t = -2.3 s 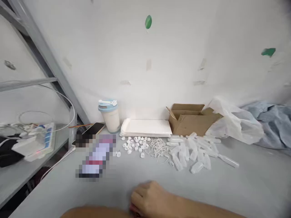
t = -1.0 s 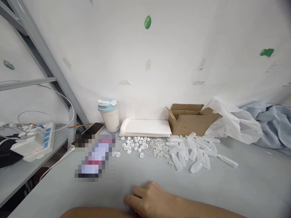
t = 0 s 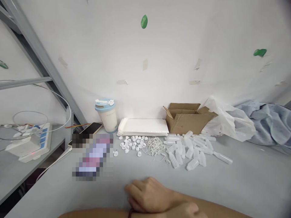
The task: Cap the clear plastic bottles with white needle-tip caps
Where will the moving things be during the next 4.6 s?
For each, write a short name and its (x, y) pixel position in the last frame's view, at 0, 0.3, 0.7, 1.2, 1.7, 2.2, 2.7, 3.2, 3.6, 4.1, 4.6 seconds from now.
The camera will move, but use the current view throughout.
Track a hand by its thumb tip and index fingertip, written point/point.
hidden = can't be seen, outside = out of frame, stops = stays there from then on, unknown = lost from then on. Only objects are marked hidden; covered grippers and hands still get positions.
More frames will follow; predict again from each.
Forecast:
clear plastic bottle: (173, 160) (173, 160) (173, 160) (174, 156) (175, 157) (167, 168) (169, 168) (170, 167) (172, 166) (171, 170) (170, 176)
white needle-tip cap: hidden hidden hidden hidden (151, 151) (161, 161) (165, 161) (167, 160) (168, 159) (170, 158) (169, 164)
right hand: (128, 198)/(131, 192) (152, 174)/(153, 172) (175, 155)/(175, 157) (176, 157)/(177, 159) (175, 158)/(177, 160) (167, 173)/(165, 170) (169, 174)/(164, 164) (171, 171)/(166, 156) (173, 170)/(167, 153) (172, 169)/(166, 161) (172, 174)/(161, 162)

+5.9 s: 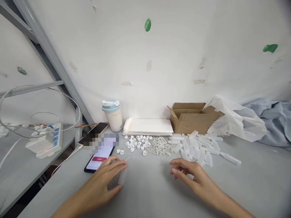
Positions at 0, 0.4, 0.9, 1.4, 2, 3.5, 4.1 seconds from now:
clear plastic bottle: (123, 176) (122, 175) (122, 175) (122, 178) (128, 177) hidden (134, 171)
left hand: (116, 182)/(128, 167) (116, 160)/(119, 152) (124, 150)/(126, 146) (121, 184)/(127, 166) (125, 185)/(133, 168) (138, 178)/(144, 165) (165, 152)/(164, 156)
right hand: (173, 169)/(169, 169) (173, 170)/(168, 168) (175, 171)/(170, 170) (173, 173)/(169, 172) (174, 173)/(169, 174) (176, 176)/(170, 176) (184, 151)/(179, 148)

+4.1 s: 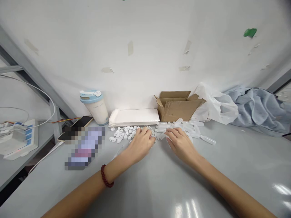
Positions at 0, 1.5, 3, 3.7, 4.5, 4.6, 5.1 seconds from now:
clear plastic bottle: (167, 138) (151, 155) (152, 163) (152, 166) (152, 166) (151, 168) (120, 169)
white needle-tip cap: hidden (141, 155) (145, 155) (146, 158) (149, 147) (148, 148) (124, 154)
left hand: (151, 140)/(151, 143) (144, 153)/(141, 154) (148, 160)/(152, 163) (149, 163)/(153, 164) (151, 169)/(154, 156) (148, 170)/(152, 158) (115, 174)/(126, 160)
right hand: (169, 137)/(164, 135) (155, 159)/(158, 161) (153, 170)/(149, 153) (149, 170)/(146, 158) (149, 160)/(144, 154) (149, 161)/(143, 156) (154, 153)/(152, 158)

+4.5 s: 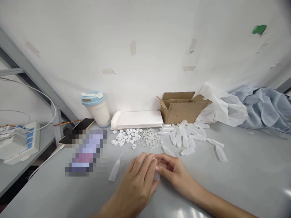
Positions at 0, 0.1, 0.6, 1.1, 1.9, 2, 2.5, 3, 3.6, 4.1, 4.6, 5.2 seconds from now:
clear plastic bottle: (114, 171) (114, 171) (114, 171) (114, 171) (114, 172) (114, 171) (113, 170) (113, 170) (113, 169) (108, 167) (107, 168) (108, 170)
clear plastic bottle: (157, 174) (156, 175) (123, 175) (121, 172) (121, 171) (121, 170) (120, 169) stops
white needle-tip cap: (153, 153) (152, 153) (127, 159) (125, 157) (125, 157) (126, 156) (123, 156) (123, 156) (123, 156) (121, 156) (123, 160) (123, 160)
left hand: (156, 177)/(158, 162) (153, 177)/(157, 164) (117, 181)/(129, 166) (116, 180)/(128, 163) (119, 181)/(127, 159) (119, 180)/(126, 159) (115, 180)/(123, 156) (111, 177)/(120, 158) (113, 180)/(121, 156) (119, 179)/(124, 153) (107, 177)/(116, 156) (101, 179)/(116, 160)
right hand: (154, 167)/(148, 160) (154, 168)/(148, 162) (159, 159)/(157, 164) (156, 168)/(154, 173) (157, 172)/(154, 178) (157, 173)/(155, 178) (156, 174)/(155, 181) (155, 175)/(154, 181) (157, 174)/(155, 180) (164, 160)/(161, 163) (164, 162)/(161, 165) (164, 163)/(161, 167)

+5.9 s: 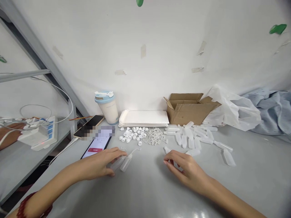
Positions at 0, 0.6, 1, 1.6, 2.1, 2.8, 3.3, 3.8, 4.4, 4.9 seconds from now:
clear plastic bottle: (117, 163) (118, 162) (118, 161) (120, 157) (123, 153) (123, 159) (120, 159) (118, 158) (120, 164) (118, 164)
clear plastic bottle: (126, 163) (126, 163) (126, 163) (126, 163) (126, 163) (130, 154) (125, 161) (126, 162) (126, 163) (124, 164)
white needle-tip cap: (125, 155) (125, 153) (125, 151) (126, 146) (127, 142) hidden hidden (123, 149) (124, 153) (123, 153)
white needle-tip cap: (132, 154) (132, 154) (132, 154) (132, 154) (132, 154) (132, 144) (128, 151) (131, 152) (127, 152) (127, 152)
right hand: (169, 161)/(165, 165) (167, 163)/(164, 167) (167, 165)/(163, 168) (167, 167)/(164, 171) (162, 166)/(158, 169) (127, 153)/(126, 152) (123, 156)/(121, 157) (126, 174)/(128, 155) (127, 173)/(124, 155) (126, 179)/(124, 153)

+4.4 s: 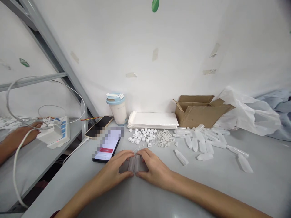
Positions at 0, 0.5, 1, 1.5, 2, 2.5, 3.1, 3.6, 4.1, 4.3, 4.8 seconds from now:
clear plastic bottle: (181, 157) (181, 157) (181, 157) (180, 156) (182, 155) (177, 168) (177, 170) (178, 171) (176, 171) (178, 168) (178, 172)
white needle-tip cap: hidden hidden hidden (155, 138) (155, 140) (173, 167) (170, 165) (170, 165) (168, 165) (172, 159) (175, 160)
left hand: (130, 171)/(136, 156) (129, 172)/(136, 155) (137, 159)/(141, 147) (147, 143)/(154, 147) (149, 145)/(156, 143) (173, 168)/(172, 168) (169, 163)/(170, 166) (173, 169)/(172, 169) (170, 172)/(170, 167) (169, 172)/(175, 163) (177, 181)/(178, 167)
right hand: (138, 175)/(134, 156) (137, 181)/(135, 154) (158, 166)/(153, 152) (180, 158)/(174, 154) (180, 157)/(176, 152) (176, 171)/(171, 164) (177, 175)/(169, 164) (177, 175)/(170, 165) (177, 177)/(170, 165) (176, 171)/(172, 163) (173, 176)/(177, 170)

